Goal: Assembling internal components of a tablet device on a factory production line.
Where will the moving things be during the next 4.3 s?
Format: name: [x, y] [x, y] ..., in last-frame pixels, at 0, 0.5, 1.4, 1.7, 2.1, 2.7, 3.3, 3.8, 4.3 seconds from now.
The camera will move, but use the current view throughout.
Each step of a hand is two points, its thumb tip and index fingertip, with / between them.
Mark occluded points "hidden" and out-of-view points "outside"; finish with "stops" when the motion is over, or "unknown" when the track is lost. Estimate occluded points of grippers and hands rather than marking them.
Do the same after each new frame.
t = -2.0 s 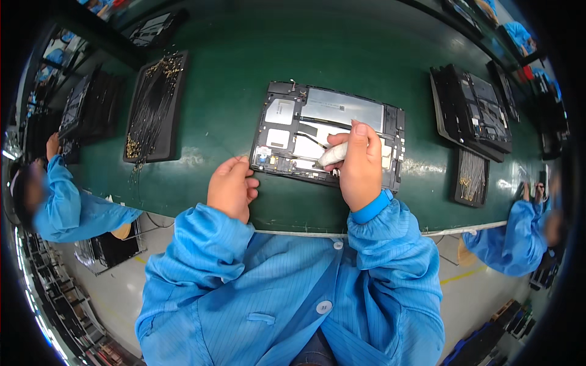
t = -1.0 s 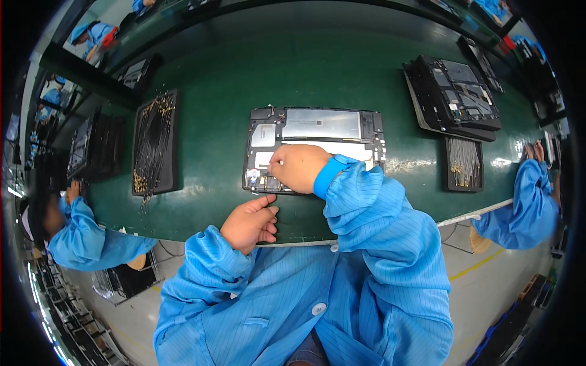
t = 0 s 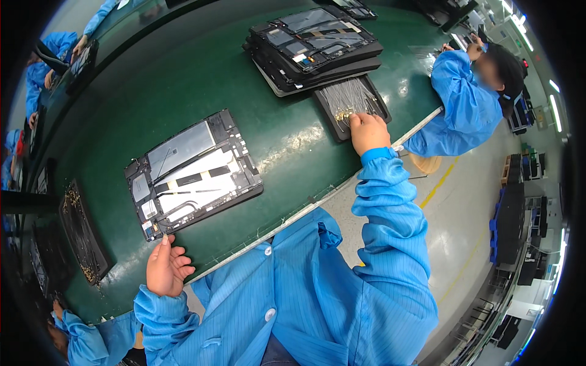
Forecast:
open tablet chassis on foam pad: [193, 175] [193, 175] [193, 175] [193, 175] [193, 175] [193, 175] [183, 176] [110, 121] [79, 122]
white tape-wrapped pressing tool: hidden hidden hidden [259, 194] [239, 188] [251, 201] [261, 211] hidden hidden
thin gray antenna cable: [355, 112] [368, 126] [181, 245] [167, 223] [169, 220] [167, 221] hidden hidden hidden
left hand: [163, 239]/[172, 238] [173, 238]/[181, 237] [234, 250]/[228, 239] [219, 207]/[217, 202] [221, 209]/[218, 202] [214, 210]/[212, 202] [127, 216]/[143, 207] [111, 136]/[114, 138] [287, 60]/[256, 58]
right hand: [358, 116]/[360, 117] [370, 135]/[373, 139] [239, 241]/[244, 251] [254, 154]/[253, 149] [249, 168]/[247, 157] [210, 194]/[214, 187] [226, 177]/[229, 194] [298, 151]/[297, 150] [375, 38]/[384, 48]

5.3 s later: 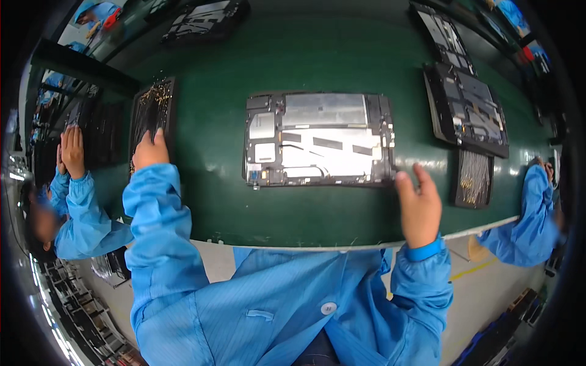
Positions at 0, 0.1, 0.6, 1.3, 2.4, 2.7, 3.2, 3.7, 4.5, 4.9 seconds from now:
white tape-wrapped pressing tool: hidden hidden hidden [333, 246] [311, 176] [303, 183] [316, 165] [316, 171] hidden hidden
thin black antenna cable: hidden hidden [168, 148] [219, 208] [224, 198] [222, 200] [224, 165] [278, 197] [279, 134] [279, 134]
left hand: [167, 126]/[157, 128] [156, 138]/[149, 140] [168, 154]/[165, 149] [285, 213]/[288, 204] [285, 187]/[288, 178] [284, 189]/[282, 176] [242, 174]/[245, 173] [287, 205]/[290, 198] [255, 181]/[272, 188] [261, 187]/[271, 192]
right hand: [398, 177]/[407, 168] [399, 189]/[409, 180] [347, 195]/[353, 179] [305, 209]/[303, 214] [316, 163]/[317, 164] [283, 172]/[292, 172] [331, 135]/[326, 130] [310, 134]/[311, 123] [464, 189]/[467, 187] [473, 196]/[471, 197]

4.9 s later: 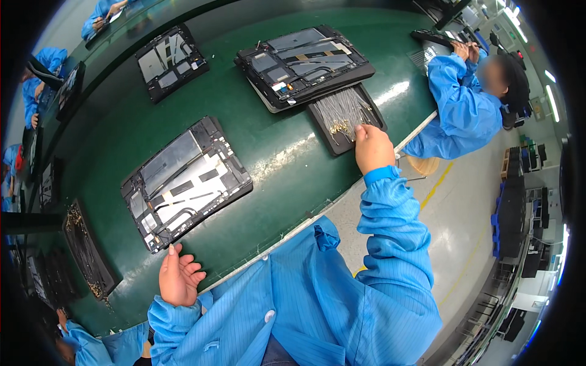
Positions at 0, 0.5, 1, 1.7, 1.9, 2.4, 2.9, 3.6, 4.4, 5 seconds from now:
open tablet chassis on foam pad: [187, 183] [187, 183] [187, 183] [187, 183] [187, 183] [187, 183] [187, 183] [87, 153] [57, 180] [57, 180]
open tablet chassis on foam pad: [171, 62] [171, 62] [171, 62] [171, 62] [171, 62] [171, 62] [171, 62] [171, 62] [111, 116] [97, 117]
white tape-wrapped pressing tool: hidden [368, 162] [274, 260] [230, 190] [229, 190] [255, 186] [278, 182] hidden hidden hidden
thin gray antenna cable: [356, 119] [358, 144] [251, 276] [168, 234] [168, 234] [168, 235] hidden hidden hidden hidden
left hand: [169, 249]/[182, 247] [170, 248]/[182, 245] [246, 285]/[243, 274] [214, 210]/[211, 205] [215, 211]/[212, 206] [212, 214]/[212, 204] [144, 223]/[137, 218] [85, 189]/[92, 188] [93, 143]/[102, 150] [88, 149]/[85, 158]
right hand: [359, 129]/[361, 130] [358, 154]/[366, 152] [258, 283]/[259, 278] [236, 167]/[237, 158] [234, 171]/[236, 160] [200, 197]/[209, 194] [248, 152]/[256, 154] [132, 200]/[141, 194] [243, 192]/[234, 187] [241, 193]/[235, 187]

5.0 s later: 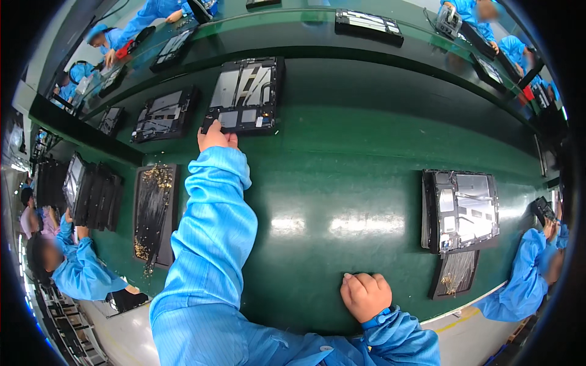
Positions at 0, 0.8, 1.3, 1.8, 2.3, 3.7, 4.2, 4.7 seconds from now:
open tablet chassis on foam pad: [245, 95] [330, 261] [323, 247] stops
white tape-wrapped pressing tool: hidden hidden [325, 319] hidden hidden [307, 292] [305, 294] [312, 279]
thin black antenna cable: hidden hidden [158, 196] [230, 258] [282, 295] [226, 283] [226, 282] [245, 285]
left hand: [217, 121]/[207, 123] [264, 239]/[258, 223] [157, 204]/[155, 205] [223, 263]/[218, 259] [256, 300]/[258, 297] [282, 290]/[288, 283] [283, 290]/[287, 283] [268, 292]/[272, 294]
right hand: [350, 282]/[352, 279] [416, 245]/[414, 239] [312, 315]/[317, 305] [308, 294]/[308, 288] [310, 302]/[303, 292] [321, 288]/[324, 271] [313, 288]/[312, 280] [322, 264]/[319, 253]

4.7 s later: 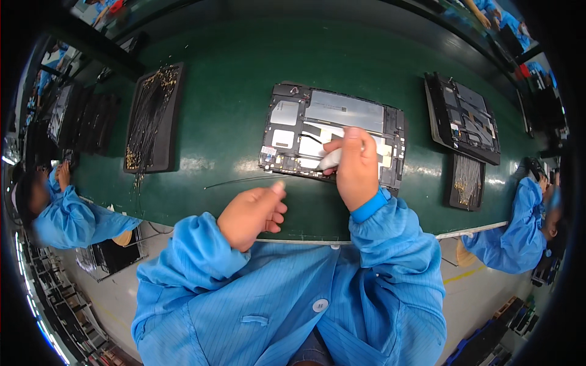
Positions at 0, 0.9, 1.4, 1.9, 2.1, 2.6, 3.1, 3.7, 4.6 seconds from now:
open tablet chassis on foam pad: [333, 137] [333, 137] [333, 137] [333, 137] [333, 137] [333, 137] [333, 137] [333, 137] [310, 136]
white tape-wrapped pressing tool: [331, 160] [311, 138] hidden hidden hidden hidden [384, 225] [379, 183] [392, 226]
thin black antenna cable: [252, 179] [293, 159] [291, 144] [290, 129] [290, 129] [290, 129] [290, 129] [290, 129] hidden
thin gray antenna cable: hidden hidden hidden hidden [461, 203] [444, 198] [361, 192] [353, 182] hidden
left hand: [280, 182]/[283, 190] [288, 179]/[291, 181] [268, 170]/[276, 176] [252, 160]/[265, 172] [261, 163]/[268, 172] [307, 223]/[308, 202] [341, 201]/[350, 191] [345, 186]/[347, 178] [245, 128]/[240, 131]
right hand: [344, 134]/[336, 133] [299, 142]/[302, 128] [279, 149]/[279, 144] [461, 216]/[468, 209] [459, 212]/[462, 207] [436, 228]/[434, 225] [385, 197]/[371, 193] [397, 175]/[394, 168] [396, 178]/[389, 178]

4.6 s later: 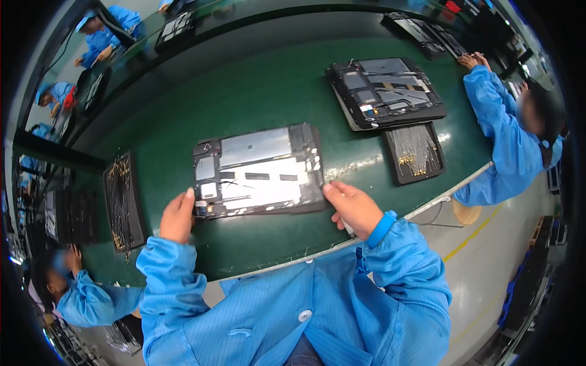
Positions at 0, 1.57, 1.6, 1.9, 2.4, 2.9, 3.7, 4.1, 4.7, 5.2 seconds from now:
open tablet chassis on foam pad: [258, 172] [148, 97] stops
open tablet chassis on foam pad: [386, 91] [389, 88] [390, 86] [392, 73] [244, 176] [256, 174] stops
white tape-wrapped pressing tool: [348, 227] hidden hidden hidden hidden [264, 254] [256, 236] [265, 233] [283, 255] [250, 207]
thin black antenna cable: hidden hidden hidden hidden hidden [131, 195] [141, 198] [205, 215] [246, 236] [193, 246]
left hand: [188, 190]/[189, 193] [371, 99]/[365, 98] [372, 97]/[366, 96] [371, 69]/[363, 63] [192, 211]/[190, 195] [133, 199]/[130, 201] [139, 203]/[139, 204] [180, 230]/[174, 226] [243, 243]/[240, 234] [237, 221]/[234, 215]
right hand: [329, 183]/[331, 183] [357, 216]/[359, 212] [357, 215]/[359, 211] [355, 212]/[357, 209] [357, 197]/[362, 188] [247, 261]/[247, 248] [236, 240]/[240, 235] [235, 204]/[237, 198] [249, 233]/[252, 240] [257, 190]/[257, 180]

